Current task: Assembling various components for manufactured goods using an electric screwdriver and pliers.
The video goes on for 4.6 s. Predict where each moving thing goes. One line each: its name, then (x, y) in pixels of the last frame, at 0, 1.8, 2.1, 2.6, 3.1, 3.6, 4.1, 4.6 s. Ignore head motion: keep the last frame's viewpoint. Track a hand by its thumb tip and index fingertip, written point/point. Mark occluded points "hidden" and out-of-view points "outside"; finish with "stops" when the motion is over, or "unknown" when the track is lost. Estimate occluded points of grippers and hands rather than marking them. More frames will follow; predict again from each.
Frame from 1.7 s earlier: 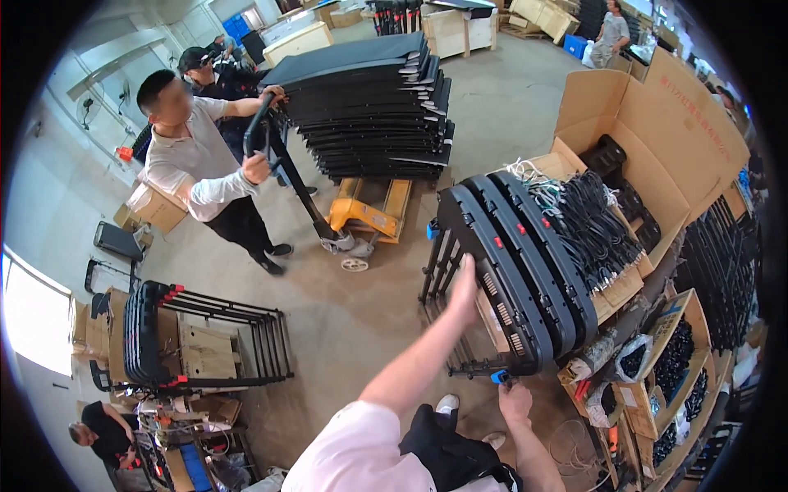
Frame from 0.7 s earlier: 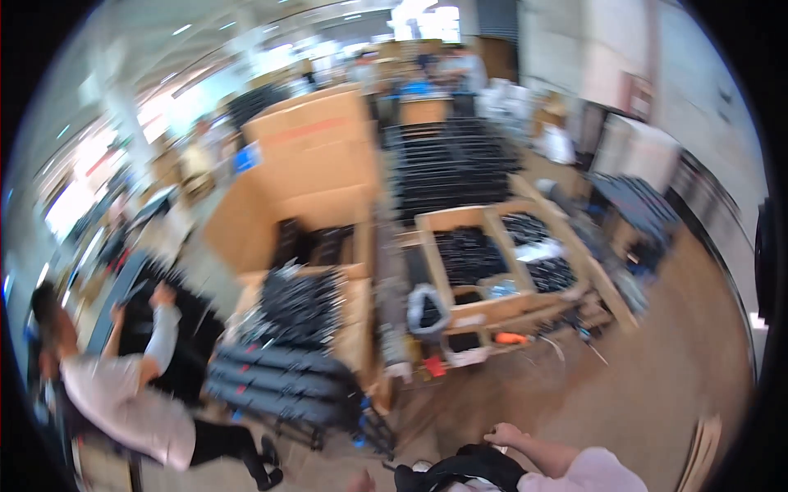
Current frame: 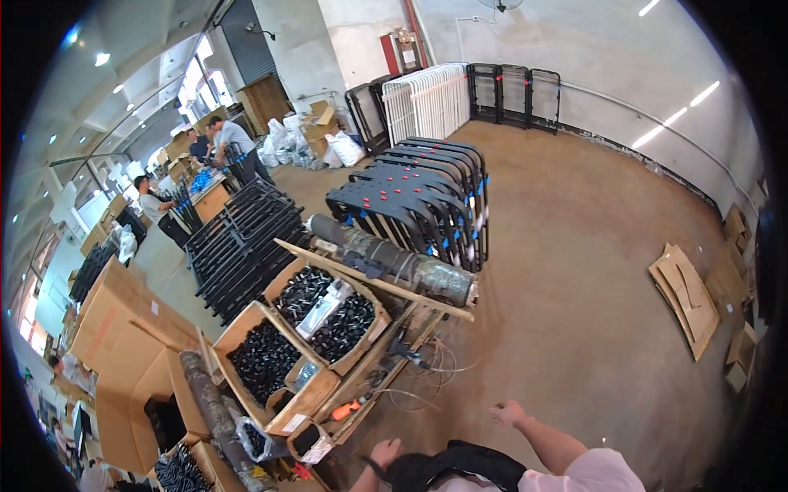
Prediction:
black tubular frame with blue clips: (456, 166) (456, 166) (456, 166) (456, 166) (444, 170) (431, 167) (432, 165) (424, 164)
left hand: (398, 442)/(399, 449) (426, 202)/(410, 202) (424, 205)/(410, 206) (458, 175)/(452, 181) (485, 133)/(478, 142) (454, 165)/(443, 169) (459, 161)/(448, 163) (445, 161)/(434, 164)
right hand: (490, 413)/(493, 413) (552, 202)/(553, 210) (528, 196)/(528, 204) (437, 139)/(438, 152) (423, 149)/(429, 157) (403, 149)/(403, 155) (404, 152)/(401, 160) (396, 154)/(391, 164)

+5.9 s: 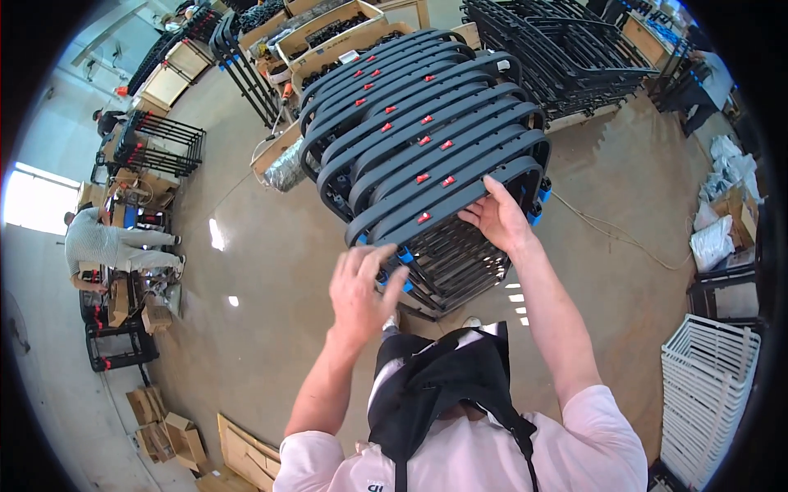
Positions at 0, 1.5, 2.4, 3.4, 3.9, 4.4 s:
black tubular frame with blue clips: (449, 221) (512, 312) (356, 241) (279, 40) (299, 44) (311, 59)
left hand: (401, 271)/(392, 249) (460, 387)/(450, 377) (210, 227)/(218, 225) (251, 52)/(252, 58) (272, 38)/(273, 41) (272, 40)/(273, 39)
right hand: (489, 177)/(470, 179) (501, 363)/(485, 354) (357, 364)/(361, 346) (251, 104)/(258, 104) (275, 107)/(281, 109) (282, 130)/(291, 129)

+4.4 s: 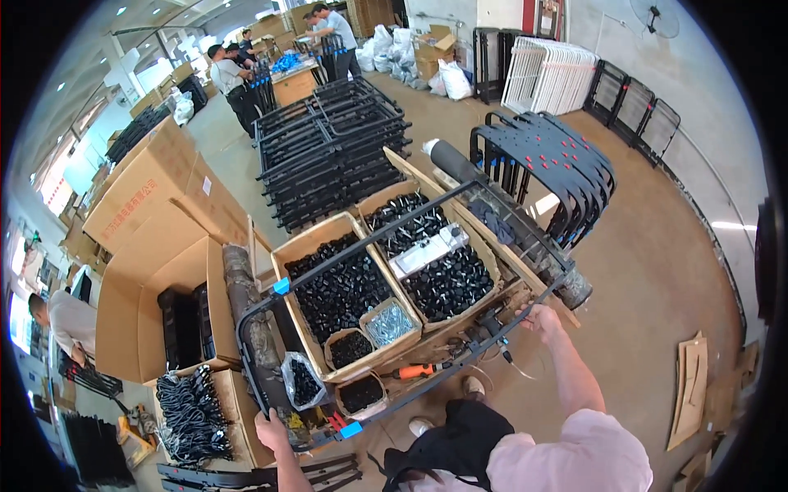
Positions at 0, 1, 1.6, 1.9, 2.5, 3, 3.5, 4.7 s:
black pneumatic drill with air hose: (495, 332) (532, 332) (610, 261) (607, 260) (602, 263) (598, 268) (600, 268) (489, 148)
left hand: (272, 413)/(266, 414) (469, 290)/(471, 287) (603, 239)/(602, 244) (599, 241)/(598, 245) (599, 248)/(596, 251) (600, 251)/(598, 255) (607, 249)/(605, 256) (480, 132)/(484, 138)
right hand: (529, 314)/(524, 307) (533, 349)/(539, 342) (599, 266)/(601, 273) (596, 263)/(603, 276) (592, 270)/(595, 269) (589, 279)/(589, 282) (590, 279)/(591, 280) (481, 155)/(488, 162)

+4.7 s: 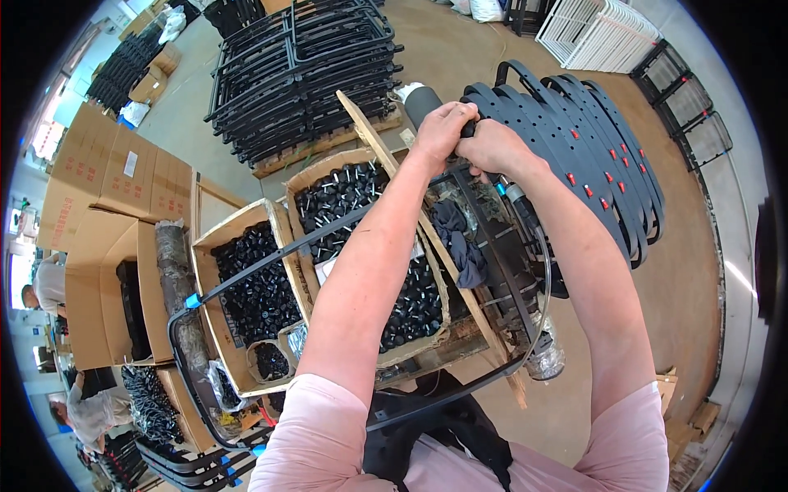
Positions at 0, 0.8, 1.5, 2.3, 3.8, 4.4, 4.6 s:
black pneumatic drill with air hose: (478, 145) (473, 150) (346, 192) (266, 239) (285, 293) (362, 463) (369, 466)
left hand: (472, 107)/(477, 118) (470, 109)/(474, 118) (328, 149)/(342, 153) (245, 200)/(257, 206) (266, 264)/(282, 262) (350, 461)/(364, 449) (357, 463)/(369, 453)
right hand: (462, 151)/(474, 163) (463, 159)/(465, 160) (324, 208)/(345, 210) (253, 248)/(272, 255) (277, 311)/(284, 294) (362, 475)/(384, 462) (368, 476)/(384, 460)

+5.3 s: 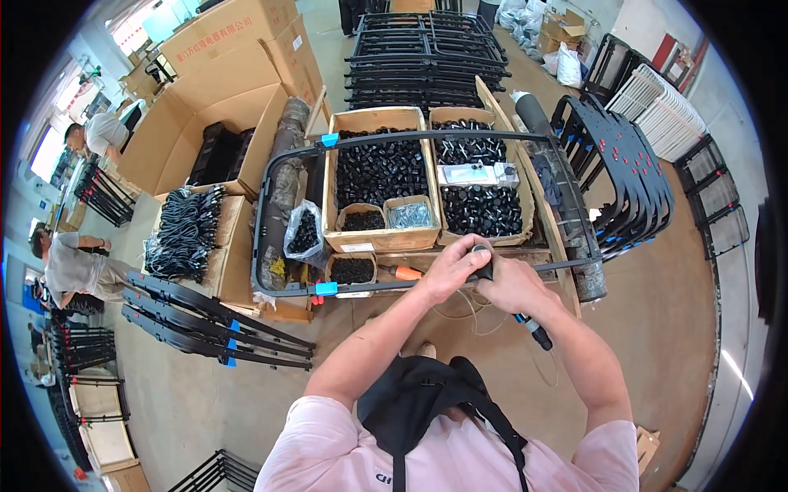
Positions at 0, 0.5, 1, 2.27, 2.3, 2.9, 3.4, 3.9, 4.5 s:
black pneumatic drill with air hose: (488, 273) (500, 283) (502, 272) (331, 195) stops
left hand: (488, 255)/(491, 256) (493, 253)/(495, 253) (499, 246)/(502, 246) (329, 183)/(326, 196) (329, 183)/(326, 196) (334, 181)/(323, 193) (334, 178)/(322, 189) (335, 180)/(319, 192) (335, 185)/(321, 194)
right hand: (480, 282)/(491, 276) (489, 287)/(492, 284) (498, 281)/(495, 281) (340, 213)/(339, 185) (340, 213)/(340, 185) (332, 209)/(340, 177) (333, 207)/(336, 183) (334, 212)/(336, 190) (337, 216)/(340, 189)

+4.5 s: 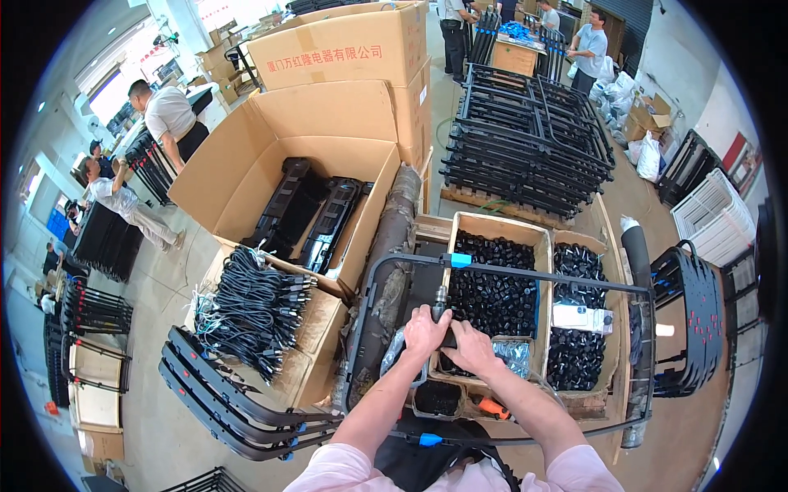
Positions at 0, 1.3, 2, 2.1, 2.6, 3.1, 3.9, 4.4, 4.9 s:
black pneumatic drill with air hose: (443, 320) (458, 316) (460, 310) (458, 309) (459, 311) (458, 314) (464, 350) (413, 477) (409, 470)
left hand: (451, 313)/(429, 314) (464, 308)/(443, 310) (465, 304)/(443, 304) (465, 303)/(443, 303) (465, 304)/(443, 304) (466, 308)/(444, 308) (469, 342)/(453, 346) (419, 476)/(412, 472) (410, 460)/(404, 462)
right hand: (446, 351)/(456, 321) (461, 345)/(472, 312) (461, 342)/(472, 307) (461, 341)/(472, 305) (462, 341)/(467, 319) (461, 346)/(466, 321) (465, 389)/(474, 358) outside/(424, 478) outside/(420, 473)

